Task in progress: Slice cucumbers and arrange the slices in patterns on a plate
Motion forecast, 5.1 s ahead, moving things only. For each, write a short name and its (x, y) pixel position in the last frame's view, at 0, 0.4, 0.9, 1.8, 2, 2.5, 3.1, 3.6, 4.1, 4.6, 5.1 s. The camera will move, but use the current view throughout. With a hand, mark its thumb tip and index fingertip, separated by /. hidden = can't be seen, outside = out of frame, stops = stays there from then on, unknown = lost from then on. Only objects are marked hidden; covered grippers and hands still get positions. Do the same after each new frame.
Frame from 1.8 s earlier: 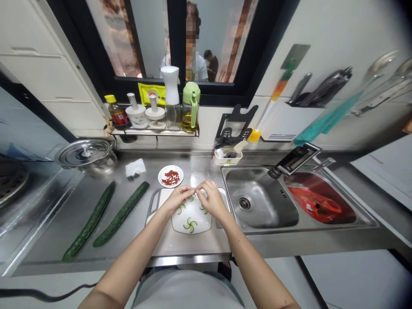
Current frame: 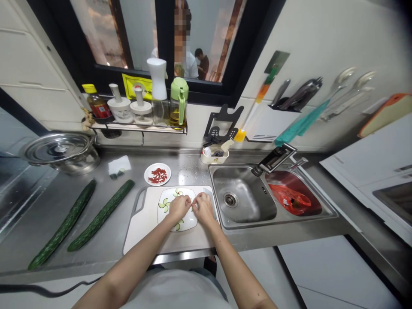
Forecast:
small red chili piece: hidden hidden hidden hidden hidden hidden (157, 174) (166, 189) (173, 202) (174, 211) (175, 216)
left hand: (190, 203)/(190, 204) (190, 202)/(191, 204) (169, 186)/(170, 184) (154, 173)/(154, 174) (153, 174)/(154, 174) (155, 174)/(154, 175) (158, 173)/(157, 172) (167, 189)/(163, 185) (173, 203)/(169, 196) (174, 211)/(171, 205) (176, 218)/(173, 212)
right hand: (195, 204)/(194, 204) (196, 203)/(194, 204) (198, 200)/(195, 201) (190, 207)/(188, 207) (189, 209)/(187, 209) (192, 208)/(191, 208) (190, 209)/(188, 210) (182, 198)/(179, 199) (176, 204)/(173, 203) (177, 211)/(175, 213) (177, 217)/(176, 219)

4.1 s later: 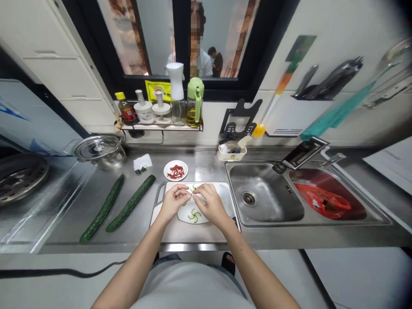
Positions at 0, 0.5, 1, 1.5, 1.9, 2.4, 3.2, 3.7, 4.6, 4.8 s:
small red chili piece: (191, 194) (192, 203) (193, 208) (194, 209) (194, 209) (194, 213) stops
left hand: (192, 195)/(188, 189) (193, 203)/(190, 197) (195, 210)/(191, 204) (195, 209)/(191, 204) (193, 209)/(191, 204) (191, 213)/(191, 210) stops
right hand: (195, 196)/(192, 195) (195, 203)/(193, 205) (195, 210)/(194, 211) (197, 209)/(196, 210) (196, 210)/(196, 213) stops

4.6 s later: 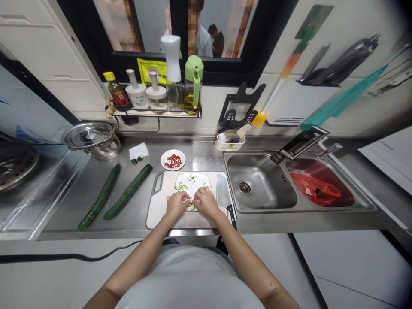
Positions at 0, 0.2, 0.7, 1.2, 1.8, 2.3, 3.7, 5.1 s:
left hand: (189, 201)/(188, 199) (191, 201)/(189, 199) (186, 196)/(186, 193) (169, 164)/(168, 164) (173, 160)/(171, 161) (172, 157)/(171, 161) (185, 194)/(185, 190) (178, 185)/(176, 183)
right hand: (194, 200)/(195, 201) (193, 200)/(194, 202) (198, 195)/(198, 197) (204, 192)/(203, 195) (206, 193)/(204, 195) (205, 191)/(203, 194) (187, 193)/(185, 194) (185, 184)/(184, 187)

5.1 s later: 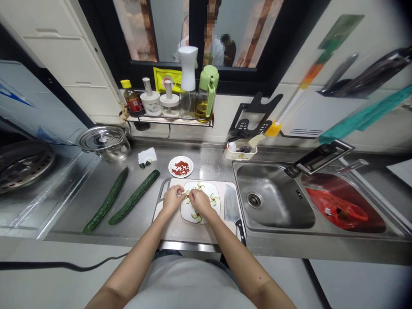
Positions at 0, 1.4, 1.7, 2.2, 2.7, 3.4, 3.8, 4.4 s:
left hand: (184, 193)/(183, 192) (186, 194)/(183, 193) (183, 193)/(182, 192) (186, 194)/(184, 192) (186, 194)/(184, 193) (175, 193)/(173, 191) (174, 203)/(172, 200) (183, 214)/(182, 207)
right hand: (191, 194)/(190, 197) (191, 194)/(191, 195) (193, 193)/(193, 195) (191, 194)/(190, 196) (191, 194)/(191, 195) (214, 191)/(212, 193) (225, 205)/(223, 207) (217, 216)/(220, 210)

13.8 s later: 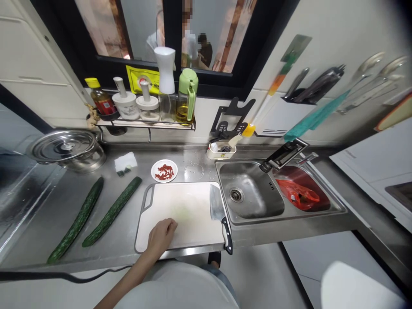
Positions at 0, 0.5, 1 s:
empty white square plate: hidden (282, 228) (217, 186)
left hand: (174, 223)/(174, 229) (189, 216)/(188, 224) (206, 197)/(202, 194)

